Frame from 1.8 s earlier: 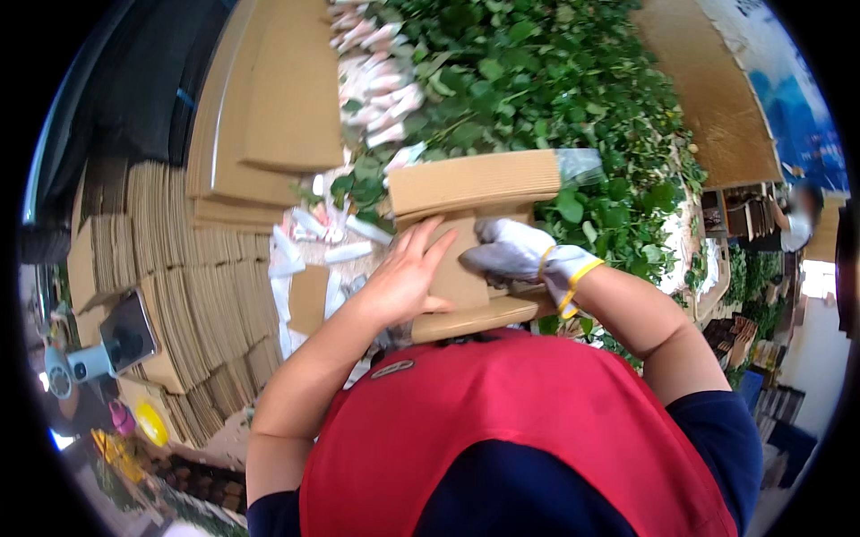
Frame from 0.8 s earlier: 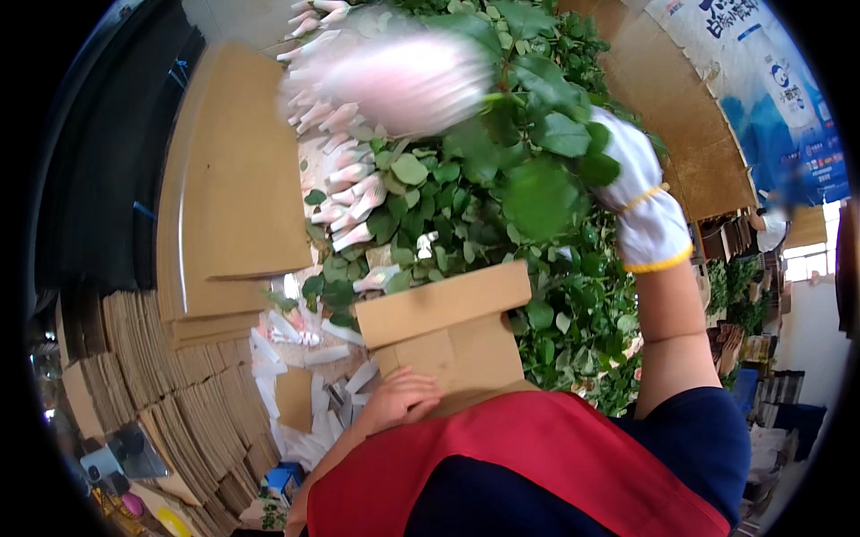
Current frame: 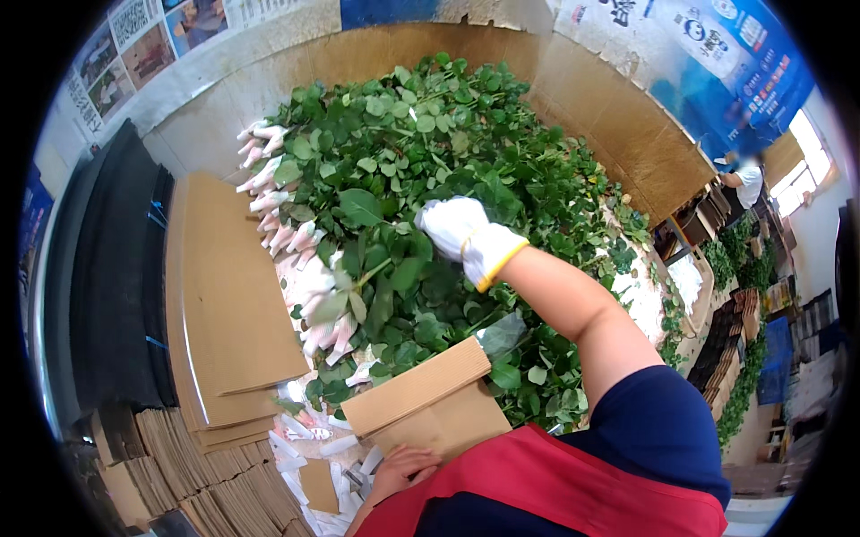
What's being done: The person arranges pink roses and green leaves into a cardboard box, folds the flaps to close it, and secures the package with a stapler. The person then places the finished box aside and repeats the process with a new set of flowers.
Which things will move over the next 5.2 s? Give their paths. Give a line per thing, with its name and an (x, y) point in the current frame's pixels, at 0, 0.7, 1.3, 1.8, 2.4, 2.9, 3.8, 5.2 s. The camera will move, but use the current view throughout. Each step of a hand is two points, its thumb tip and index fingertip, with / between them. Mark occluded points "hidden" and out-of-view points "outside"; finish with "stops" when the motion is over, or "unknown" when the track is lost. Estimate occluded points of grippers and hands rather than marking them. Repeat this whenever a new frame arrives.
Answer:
pink rose with leafy stem: (383, 262) (340, 333) hidden hidden hidden hidden hidden hidden
pink rose with leafy stem: hidden hidden (403, 232) (470, 338) (478, 428) (504, 429) (497, 435) (493, 443)
pink rose with leafy stem: hidden hidden hidden hidden hidden hidden (411, 238) (484, 403)
left hand: (435, 470)/(436, 462) (429, 452)/(432, 446) (434, 462)/(435, 456) (416, 448)/(423, 445) (387, 452)/(388, 436) (429, 471)/(434, 455) (429, 476)/(433, 461) (417, 461)/(356, 414)
right hand: (436, 234)/(430, 229) (385, 268)/(381, 260) (449, 242)/(437, 231) (577, 304)/(562, 288) (428, 245)/(424, 239) (505, 283)/(496, 271) (448, 241)/(438, 232) (566, 389)/(555, 379)

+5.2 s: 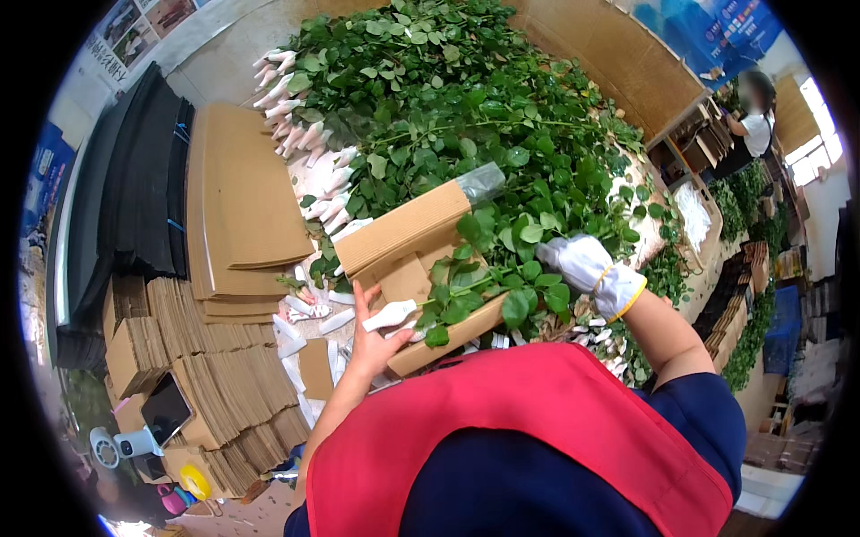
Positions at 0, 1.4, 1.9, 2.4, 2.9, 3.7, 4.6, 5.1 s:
pink rose with leafy stem: (477, 282) (479, 297) (484, 299) (481, 299) (472, 284) (476, 305) hidden hidden
pink rose with leafy stem: hidden (358, 126) (412, 212) hidden hidden hidden hidden hidden
pink rose with leafy stem: hidden hidden hidden (370, 136) (372, 112) (459, 274) (480, 275) hidden
pink rose with leafy stem: hidden hidden hidden hidden hidden hidden (599, 75) (481, 259)
left hand: (409, 334)/(352, 282) (415, 354)/(412, 325) (418, 348)/(411, 316) (417, 355)/(413, 325) (409, 340)/(403, 310) (406, 343)/(402, 310) (399, 325)/(390, 292) (404, 327)/(391, 295)
right hand: (554, 259)/(542, 249) (394, 119)/(392, 113) (439, 206)/(433, 204) (402, 126)/(400, 124) (419, 110)/(417, 108) (512, 263)/(504, 257) (638, 140)/(633, 129) (557, 211)/(539, 202)

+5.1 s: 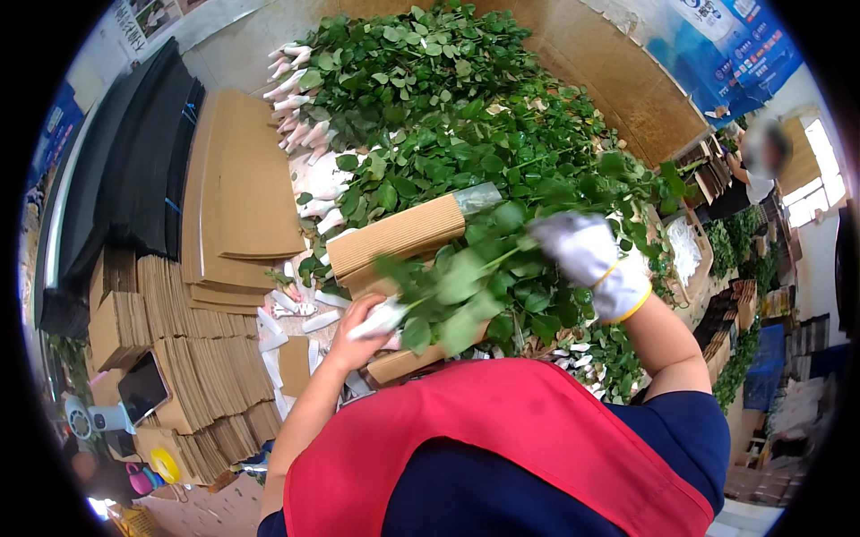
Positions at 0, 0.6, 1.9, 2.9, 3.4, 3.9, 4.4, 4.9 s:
pink rose with leafy stem: (473, 275) (465, 281) (466, 290) (459, 293) (461, 290) (461, 287) hidden hidden
pink rose with leafy stem: hidden hidden (337, 133) (336, 168) hidden hidden hidden hidden
pink rose with leafy stem: hidden hidden hidden hidden (350, 164) (406, 15) (451, 272) (442, 286)
left hand: (390, 333)/(380, 301) (398, 333)/(390, 299) (396, 341)/(386, 305) (402, 348)/(391, 311) (404, 345)/(396, 307) (401, 342)/(389, 303) (399, 326)/(390, 294) (402, 344)/(397, 306)
right hand: (553, 236)/(537, 226) (506, 181)/(491, 171) (391, 117)/(397, 114) (352, 155)/(348, 150) (362, 170)/(362, 170) (402, 5)/outside (455, 271)/(436, 264) (413, 235)/(402, 226)

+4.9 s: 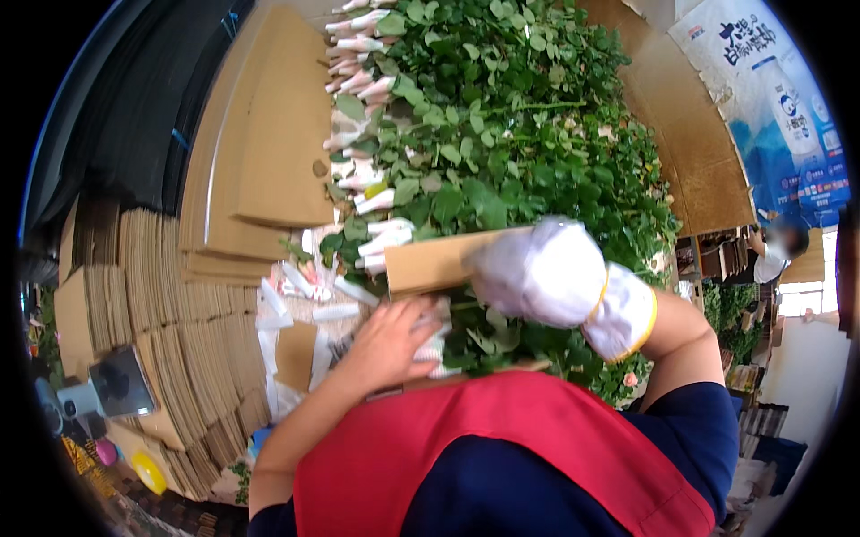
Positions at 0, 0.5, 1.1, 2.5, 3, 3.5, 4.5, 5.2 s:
pink rose with leafy stem: hidden (424, 78) (524, 311) (473, 337) (473, 337) (473, 337) (473, 337) (478, 319)
bunch of white foam net sleeves: hidden hidden hidden (427, 313) (330, 327) hidden hidden hidden
left hand: (431, 366)/(436, 324) (427, 364)/(434, 327) (429, 344)/(435, 302) (415, 305)/(407, 304) (325, 322)/(311, 311) (400, 363)/(395, 357) (382, 374)/(368, 313) (435, 353)/(428, 319)
right hand: (496, 269)/(487, 254) (454, 89)/(450, 84) (574, 314)/(555, 306) (482, 344)/(446, 313) (483, 343)/(443, 310) (481, 341)/(446, 311) (473, 334)/(440, 315) (483, 316)/(462, 316)

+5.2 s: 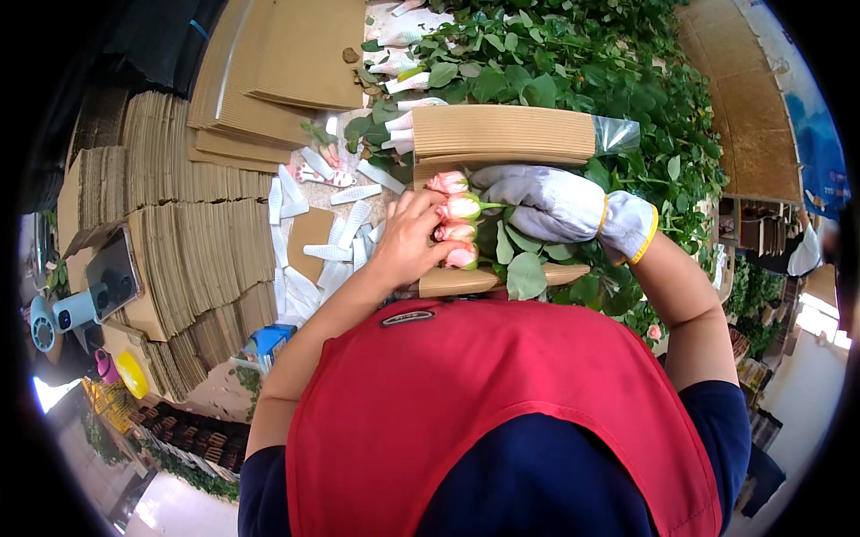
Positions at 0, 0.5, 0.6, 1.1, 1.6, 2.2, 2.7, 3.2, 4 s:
pink rose with leafy stem: (511, 205) (530, 212) (567, 185) (505, 219) stops
left hand: (460, 249)/(455, 210) (459, 237)/(455, 205) (457, 228)/(457, 201) (455, 226)/(460, 195) (450, 227)/(451, 185) (431, 227)/(423, 190) (456, 245)/(457, 207) (458, 248)/(457, 209) (465, 246)/(464, 205)
right hand: (517, 207)/(493, 204) (543, 207)/(518, 195) (585, 186)/(567, 161) (508, 184)/(480, 160) (518, 197)/(497, 168) (478, 224)/(486, 217) (491, 261)/(494, 256) (488, 250)/(499, 233) (492, 209)/(481, 171)

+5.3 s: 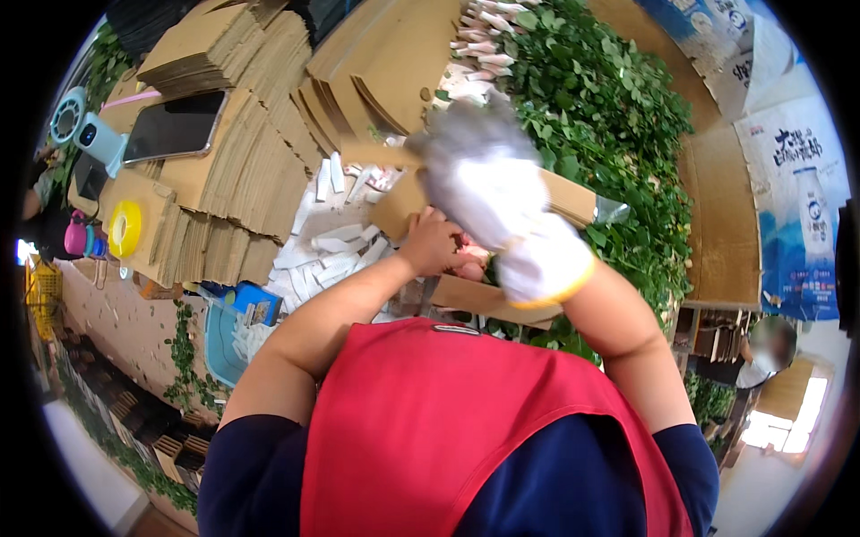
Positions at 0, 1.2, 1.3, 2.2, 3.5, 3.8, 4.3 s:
corrugated cardboard wrapper: (504, 252) (504, 252) (504, 252) (494, 257) (509, 255) (520, 245) (497, 250)
small cardboard divider: (387, 153) (481, 244) (477, 244) hidden hidden hidden hidden
left hand: (468, 262)/(468, 232) (456, 268)/(459, 245) (445, 265)/(453, 244) (443, 263)/(468, 237) (475, 273)/(494, 243) (467, 231)/(472, 215) (410, 276)/(398, 238)
right hand: (442, 165)/(428, 141) (487, 271)/(487, 220) (484, 268)/(482, 218) (488, 253)/(492, 249) (623, 299)/(632, 279) (457, 253)/(464, 194) (477, 222)/(473, 201)

